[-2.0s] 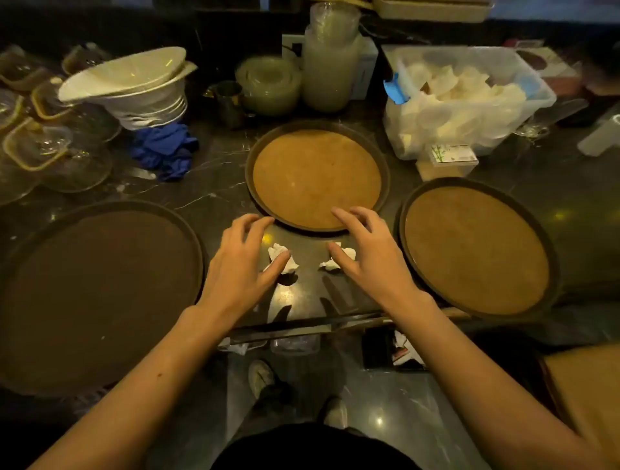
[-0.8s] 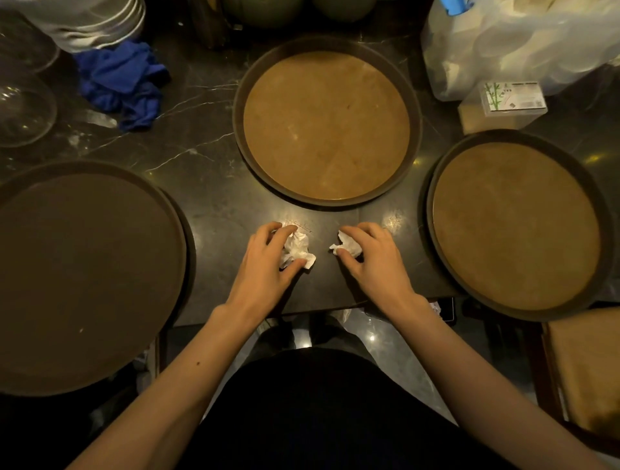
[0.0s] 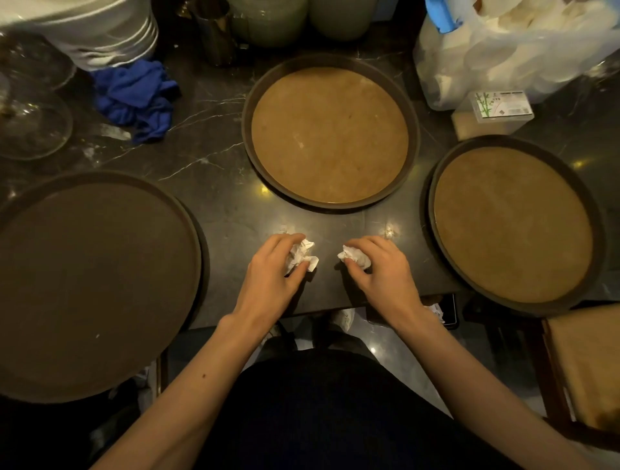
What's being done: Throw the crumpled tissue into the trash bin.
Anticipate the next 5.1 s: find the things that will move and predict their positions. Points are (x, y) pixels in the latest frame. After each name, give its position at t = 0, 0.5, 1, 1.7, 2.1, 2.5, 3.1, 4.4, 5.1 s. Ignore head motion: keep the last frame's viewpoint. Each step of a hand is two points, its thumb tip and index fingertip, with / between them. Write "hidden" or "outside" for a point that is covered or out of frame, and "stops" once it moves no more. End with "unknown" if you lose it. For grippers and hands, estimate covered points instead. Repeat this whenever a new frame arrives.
crumpled white tissue: (302, 256) (302, 286) (433, 411) outside outside outside (554, 427) (432, 323) (421, 314)
crumpled white tissue: (355, 256) (364, 282) (504, 421) outside outside outside (605, 449) (450, 325) (439, 316)
left hand: (308, 260)/(305, 235) (308, 294)/(305, 268) (441, 425)/(441, 393) outside outside outside (567, 440)/(561, 411) (439, 327)/(435, 314) (427, 320)/(421, 308)
right hand: (348, 260)/(347, 244) (355, 287)/(358, 271) (495, 423)/(498, 402) outside outside outside (607, 450)/(606, 433) (451, 326)/(451, 317) (440, 319)/(440, 310)

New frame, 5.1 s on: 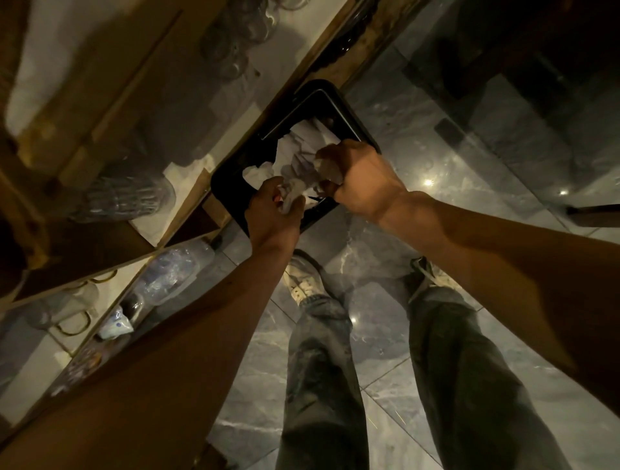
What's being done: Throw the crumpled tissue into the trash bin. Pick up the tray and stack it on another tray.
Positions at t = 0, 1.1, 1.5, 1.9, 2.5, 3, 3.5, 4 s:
left hand: (303, 198)/(285, 182) (309, 284)/(300, 250) unknown
right hand: (324, 180)/(320, 155) (378, 265)/(368, 227) unknown

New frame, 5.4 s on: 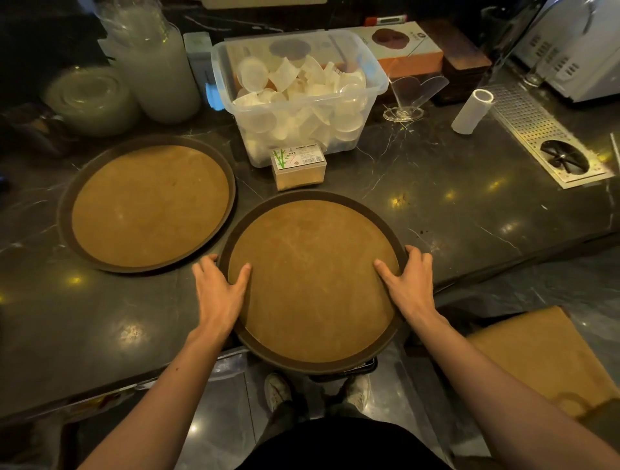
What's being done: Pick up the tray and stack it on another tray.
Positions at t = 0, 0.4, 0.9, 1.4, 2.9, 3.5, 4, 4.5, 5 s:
round tan tray with dark rim: (313, 281) (293, 290) (228, 388) outside outside outside outside outside outside
left hand: (249, 264)/(218, 257) (215, 282)/(178, 274) (105, 452)/outside outside outside outside outside outside outside
right hand: (375, 260)/(406, 245) (363, 262)/(393, 241) (296, 311)/(316, 269) (90, 447)/(122, 370) outside outside outside outside outside

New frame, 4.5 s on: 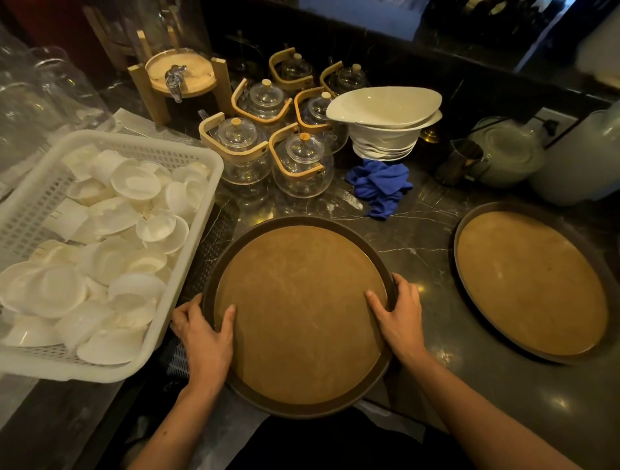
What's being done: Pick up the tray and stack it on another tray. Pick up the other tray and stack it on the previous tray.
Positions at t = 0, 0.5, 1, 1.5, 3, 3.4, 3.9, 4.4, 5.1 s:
round tan tray with dark rim: (534, 281) (534, 281) (534, 281) (534, 281) (533, 299) (516, 302) (397, 307) (316, 324) (307, 319)
left hand: (233, 304)/(199, 294) (233, 304)/(200, 287) (276, 291)/(246, 262) (436, 292)/(415, 258) (498, 267)/(459, 241) (474, 282)/(429, 255) (338, 311)/(287, 297) (244, 335)/(199, 330) (239, 330)/(197, 323)
right hand: (368, 291)/(393, 271) (381, 289)/(394, 275) (411, 292)/(428, 274) (533, 301)/(545, 280) (611, 309)/outside (591, 301)/(609, 287) (463, 279)/(480, 254) (383, 284)/(400, 260) (374, 283)/(392, 261)

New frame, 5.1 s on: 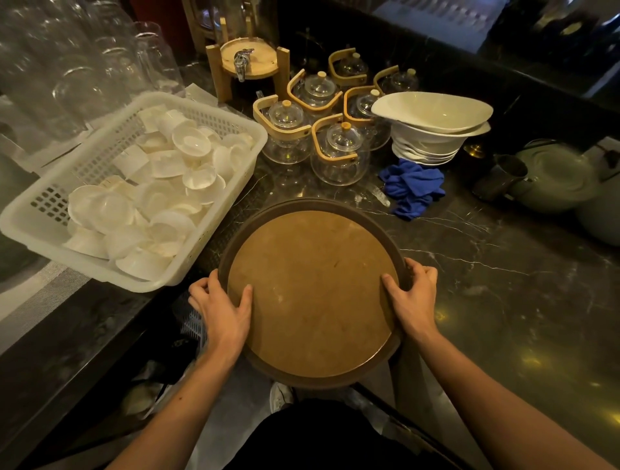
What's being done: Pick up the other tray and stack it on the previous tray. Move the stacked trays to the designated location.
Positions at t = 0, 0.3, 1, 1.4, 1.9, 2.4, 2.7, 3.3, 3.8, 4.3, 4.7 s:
round tan tray with dark rim: (312, 293) (314, 290) (312, 288) (312, 288) (310, 287) (316, 291) (340, 297) (366, 376) outside hidden hidden
left hand: (249, 284)/(215, 270) (246, 283)/(216, 270) (241, 280)/(214, 266) (243, 279)/(218, 264) (252, 270)/(220, 250) (259, 270)/(224, 244) (273, 279)/(232, 251) (273, 414)/(205, 398) outside unknown
right hand: (384, 273)/(407, 257) (384, 271)/(405, 256) (393, 266)/(403, 255) (392, 267)/(403, 252) (375, 280)/(407, 254) (389, 284)/(423, 261) (418, 284)/(449, 255) (438, 307)/(447, 257) outside/(241, 399) unknown

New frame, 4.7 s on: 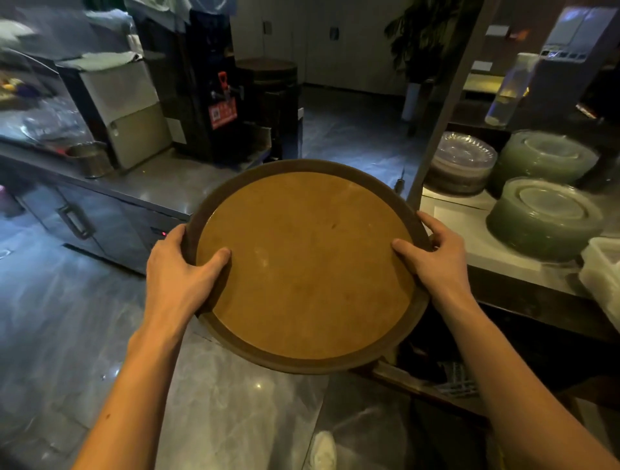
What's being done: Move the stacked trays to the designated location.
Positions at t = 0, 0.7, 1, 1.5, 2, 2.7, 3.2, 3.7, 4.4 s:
round tan tray with dark rim: (306, 266) (295, 154) (278, 127) (292, 100) (304, 75) (283, 67) (272, 64) stops
left hand: (233, 244)/(209, 227) (241, 136)/(222, 123) (236, 112)/(220, 101) (260, 84)/(245, 74) (276, 62)/(263, 57) (260, 55)/(256, 57) (256, 58)/(253, 60) stops
right hand: (392, 235)/(419, 206) (349, 132)/(367, 114) (326, 111)/(342, 96) (333, 85)/(344, 75) (333, 64)/(340, 57) (307, 58)/(309, 53) (288, 56)/(286, 53) (283, 55)/(282, 57) (292, 56)/(288, 55)

